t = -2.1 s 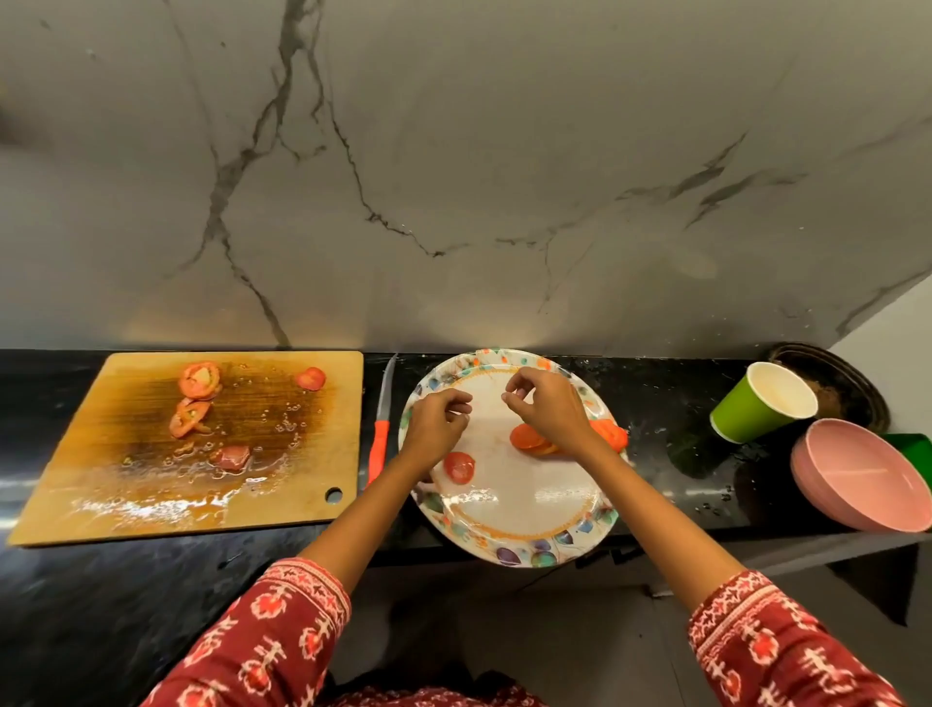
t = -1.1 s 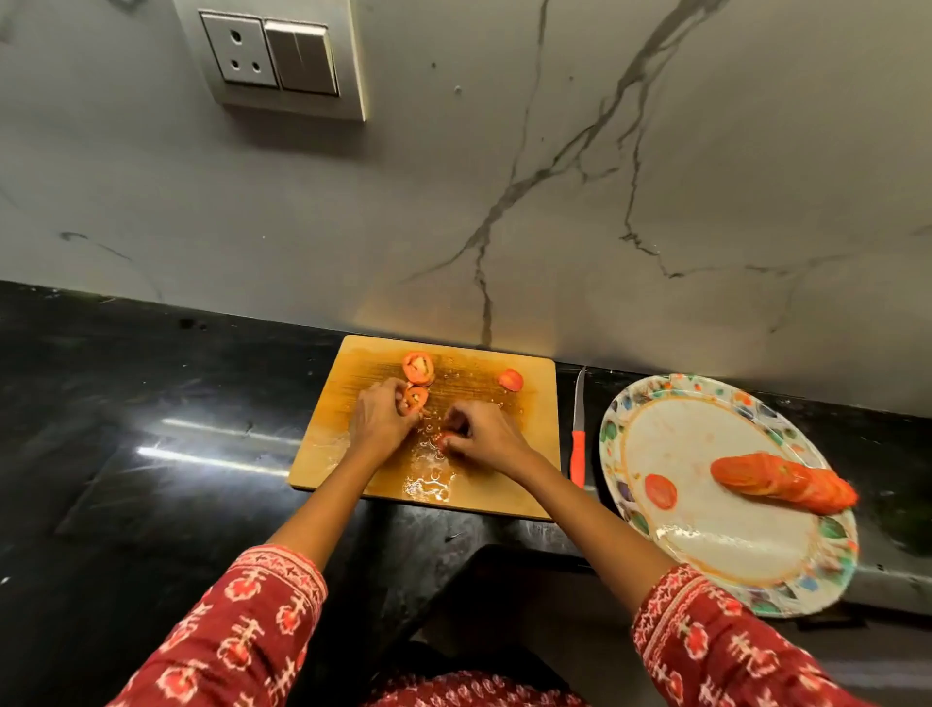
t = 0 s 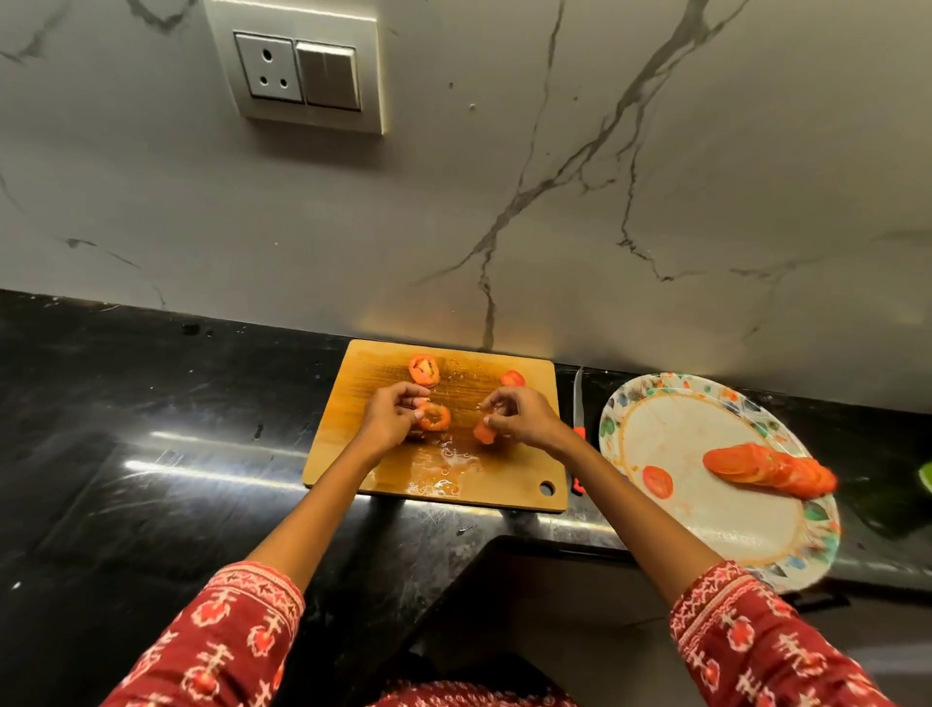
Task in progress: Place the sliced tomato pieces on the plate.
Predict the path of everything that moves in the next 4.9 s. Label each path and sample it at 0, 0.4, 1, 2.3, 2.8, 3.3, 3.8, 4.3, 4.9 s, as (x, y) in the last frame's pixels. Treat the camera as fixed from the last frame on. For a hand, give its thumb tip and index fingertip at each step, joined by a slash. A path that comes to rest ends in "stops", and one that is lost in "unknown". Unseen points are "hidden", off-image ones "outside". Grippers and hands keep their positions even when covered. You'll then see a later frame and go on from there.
small red tomato slice: (485, 433) (637, 442) (775, 441) hidden hidden hidden hidden hidden hidden
tomato ring slice: (434, 418) (563, 435) (729, 444) (718, 460) hidden hidden hidden hidden hidden
left hand: (418, 413)/(427, 393) (546, 431)/(555, 415) (704, 443)/(710, 430) (728, 470)/(715, 441) (733, 479)/(714, 442) (731, 481)/(711, 439) (697, 461)/(685, 428) (494, 445)/(496, 423) (418, 392)/(405, 393)
right hand: (487, 419)/(482, 413) (644, 441)/(643, 439) (780, 439)/(780, 439) (735, 462)/(720, 435) (731, 471)/(725, 428) (732, 478)/(727, 428) (726, 451)/(725, 424) (574, 430)/(573, 407) (429, 381)/(424, 361)

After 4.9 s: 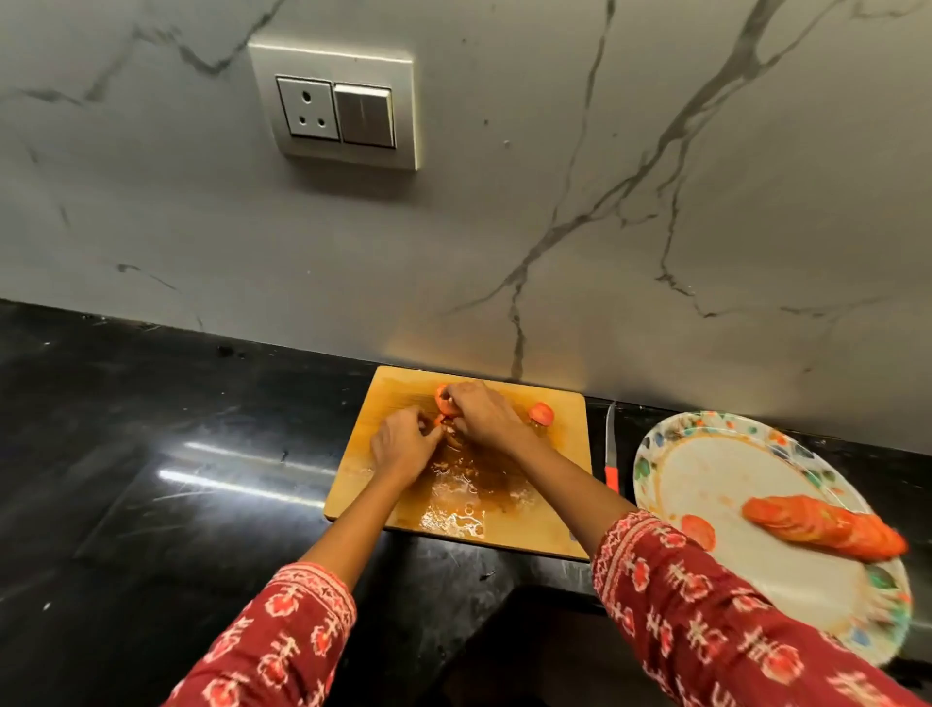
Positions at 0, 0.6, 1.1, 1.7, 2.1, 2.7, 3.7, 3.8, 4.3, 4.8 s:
curved tomato strip: (440, 420) (447, 426) (433, 421) (565, 431) (699, 473) (754, 488) hidden hidden hidden hidden
thick tomato slice with pale core: (446, 399) (491, 458) stops
thin tomato sliver: hidden (468, 428) (473, 419) (599, 437) (758, 482) (787, 495) hidden hidden hidden hidden
left hand: (442, 423)/(429, 424) (450, 426)/(441, 419) (429, 426)/(430, 416) (556, 441)/(557, 426) (689, 480)/(693, 468) (748, 487)/(758, 479) (761, 520)/(756, 484) (759, 523)/(751, 478) (722, 504)/(721, 469) (546, 464)/(551, 445)
right hand: (453, 412)/(449, 391) (500, 430)/(494, 424) (471, 417)/(476, 416) (612, 446)/(605, 440) (772, 491)/(771, 480) (787, 499)/(784, 496) (774, 515)/(777, 499) (778, 517)/(781, 496) (783, 489)/(793, 474) (628, 457)/(626, 450)

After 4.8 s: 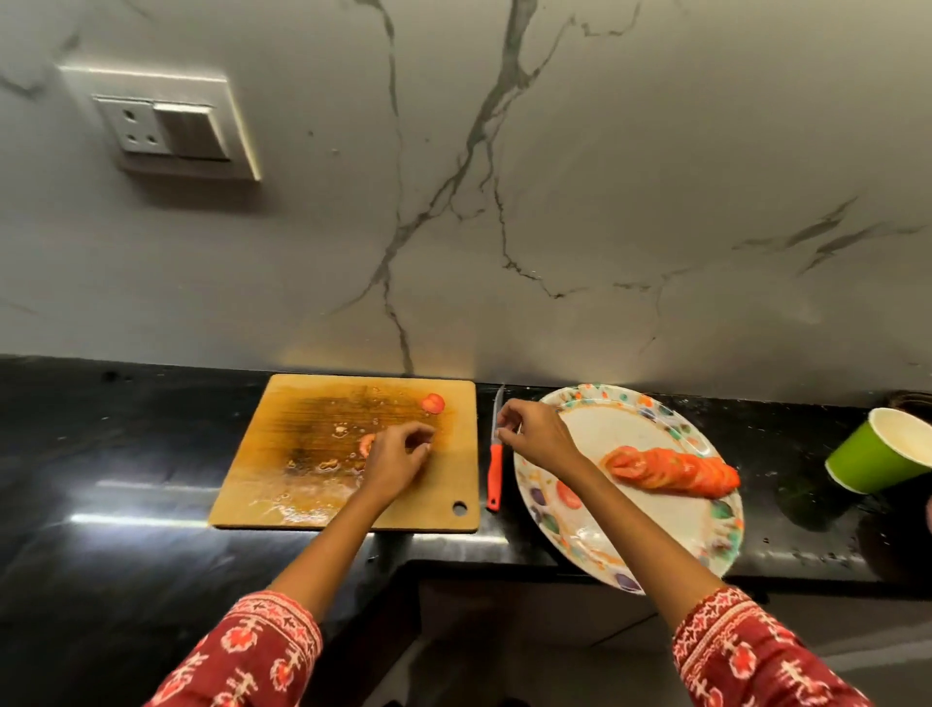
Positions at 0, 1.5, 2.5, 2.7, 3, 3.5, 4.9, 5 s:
thick tomato slice with pale core: (367, 445) (383, 449) (613, 456) (615, 459) (615, 457) (619, 462) hidden hidden
rounded tomato end piece: (433, 404) (435, 407) (687, 430) (692, 430) (679, 436) (671, 446) (562, 464) (564, 464)
left hand: (427, 447)/(432, 429) (371, 439)/(376, 432) (598, 448)/(604, 442) (600, 441)/(603, 434) (616, 472)/(612, 432) (628, 485)/(618, 435) (558, 458)/(562, 455) (562, 459)/(564, 454)
right hand: (499, 431)/(498, 425) (430, 408)/(438, 402) (685, 435)/(689, 428) (688, 433)/(692, 425) (682, 436)/(682, 428) (676, 447)/(672, 438) (607, 516)/(620, 515) (601, 507)/(619, 520)

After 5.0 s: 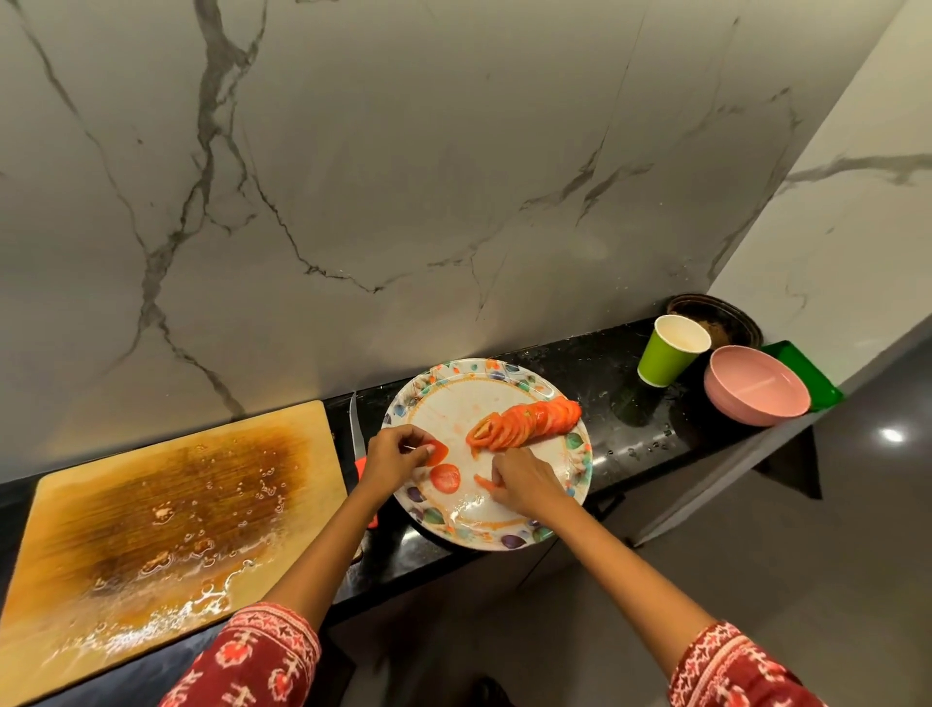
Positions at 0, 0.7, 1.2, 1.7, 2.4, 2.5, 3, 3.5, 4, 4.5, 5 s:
rounded tomato end piece: (435, 452) (450, 437) (477, 433) (475, 432) hidden hidden hidden hidden hidden hidden hidden
small round tomato slice: (446, 478) (446, 478) (446, 478) (446, 478) (446, 478) (447, 477) (447, 477) (463, 432) (467, 437) (466, 436) hidden
left hand: (431, 448)/(432, 442) (444, 433)/(447, 426) (472, 421)/(473, 417) (485, 446)/(473, 413) (489, 433)/(490, 427) (483, 442)/(478, 410) (392, 434)/(385, 408) (393, 447)/(399, 424) (475, 453)/(461, 416) (491, 450)/(468, 406) (491, 450)/(476, 409)
right hand: (478, 480)/(497, 485) (475, 434)/(478, 424) (497, 412)/(497, 398) (508, 408)/(506, 397) (521, 407)/(518, 395) (518, 409)/(515, 395) (450, 458)/(441, 443) (468, 418)/(467, 415) (481, 405)/(483, 405) (509, 419)/(505, 392) (495, 447)/(486, 404)

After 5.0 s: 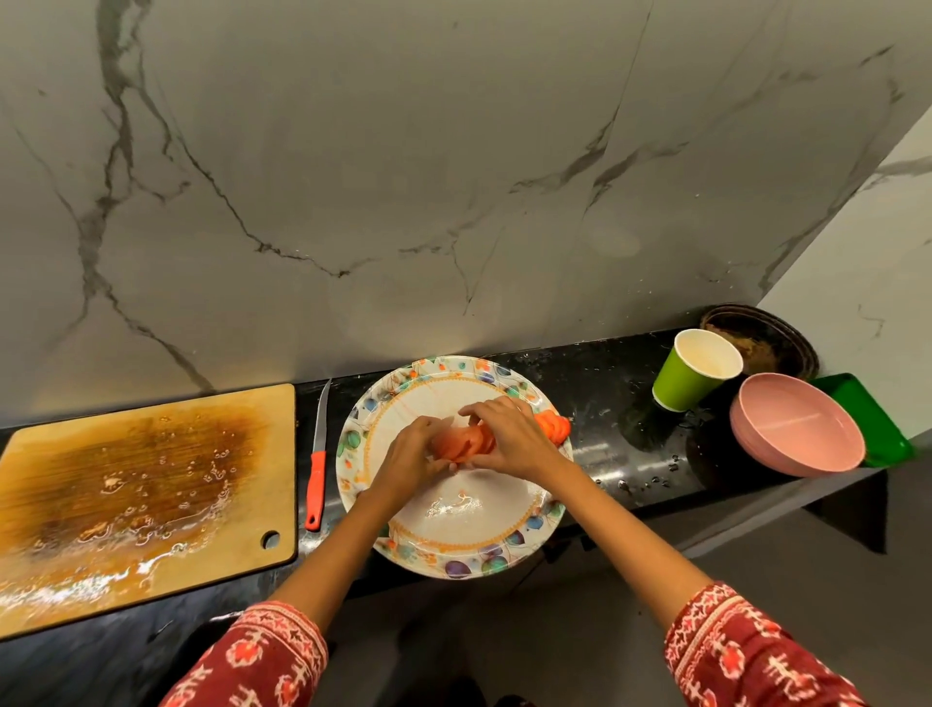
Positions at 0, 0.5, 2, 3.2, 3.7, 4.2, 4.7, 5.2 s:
left hand: (459, 462)/(450, 415) (461, 465)/(448, 413) (478, 450)/(469, 403) (438, 454)/(432, 411) (432, 457)/(426, 413) (432, 468)/(427, 414) (471, 461)/(462, 407) (480, 461)/(466, 402)
right hand: (461, 460)/(460, 411) (464, 456)/(463, 407) (469, 457)/(474, 390) (433, 455)/(436, 398) (429, 456)/(433, 398) (437, 458)/(432, 397) (480, 449)/(481, 389) (478, 447)/(477, 390)

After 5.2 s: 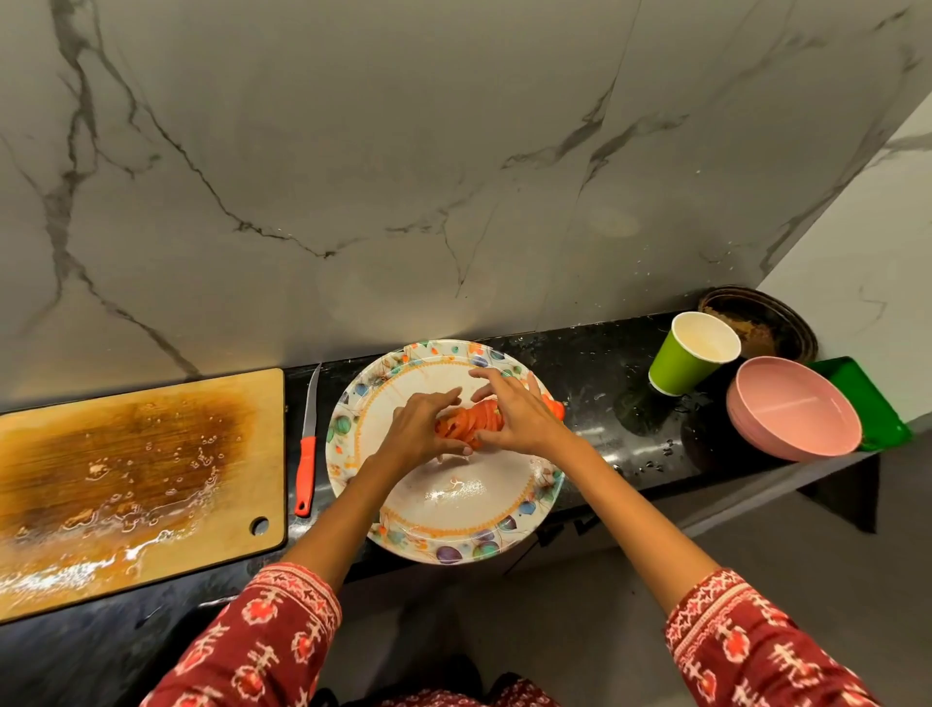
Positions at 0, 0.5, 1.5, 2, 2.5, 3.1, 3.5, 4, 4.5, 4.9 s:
left hand: (473, 446)/(458, 387) (473, 439)/(465, 389) (486, 453)/(472, 387) (486, 436)/(472, 393) (490, 443)/(474, 385) (495, 439)/(483, 391) (500, 434)/(489, 389) (509, 436)/(497, 391) (505, 432)/(489, 393) (500, 436)/(486, 397)
right hand: (471, 432)/(470, 375) (473, 433)/(469, 376) (492, 445)/(488, 369) (483, 433)/(480, 367) (495, 430)/(493, 366) (500, 428)/(499, 376) (505, 424)/(501, 375) (511, 433)/(518, 368) (506, 430)/(504, 369) (499, 435)/(498, 373)

